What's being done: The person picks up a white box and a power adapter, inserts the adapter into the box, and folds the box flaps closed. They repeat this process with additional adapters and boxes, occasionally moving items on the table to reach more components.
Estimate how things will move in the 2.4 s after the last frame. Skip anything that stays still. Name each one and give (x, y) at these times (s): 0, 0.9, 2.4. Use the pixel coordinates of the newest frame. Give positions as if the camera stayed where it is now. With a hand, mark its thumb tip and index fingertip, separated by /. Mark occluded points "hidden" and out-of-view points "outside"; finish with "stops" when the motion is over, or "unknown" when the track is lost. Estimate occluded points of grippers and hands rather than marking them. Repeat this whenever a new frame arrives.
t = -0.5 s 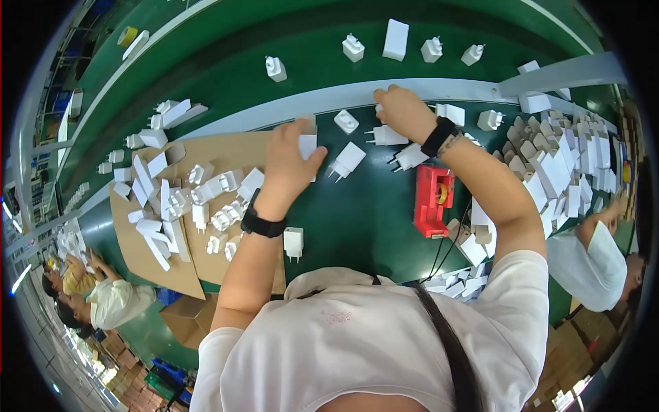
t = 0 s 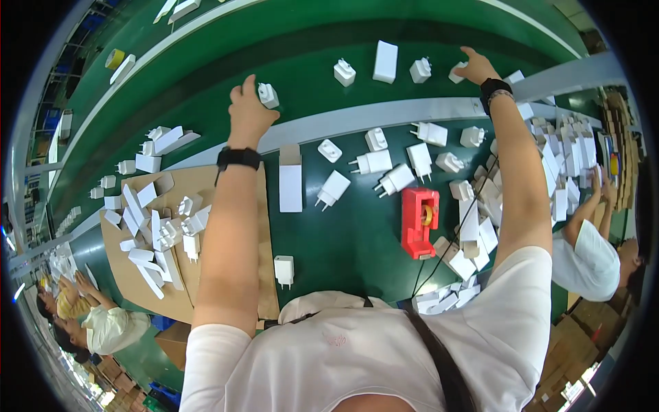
white power adapter: (268, 96) (342, 239) (231, 353)
white power adapter: (458, 72) hidden (243, 362)
left hand: (269, 109)/(248, 75) (341, 239)/(340, 226) outside
right hand: (457, 69)/(462, 46) (370, 213)/(363, 197) (381, 155)/(384, 125)

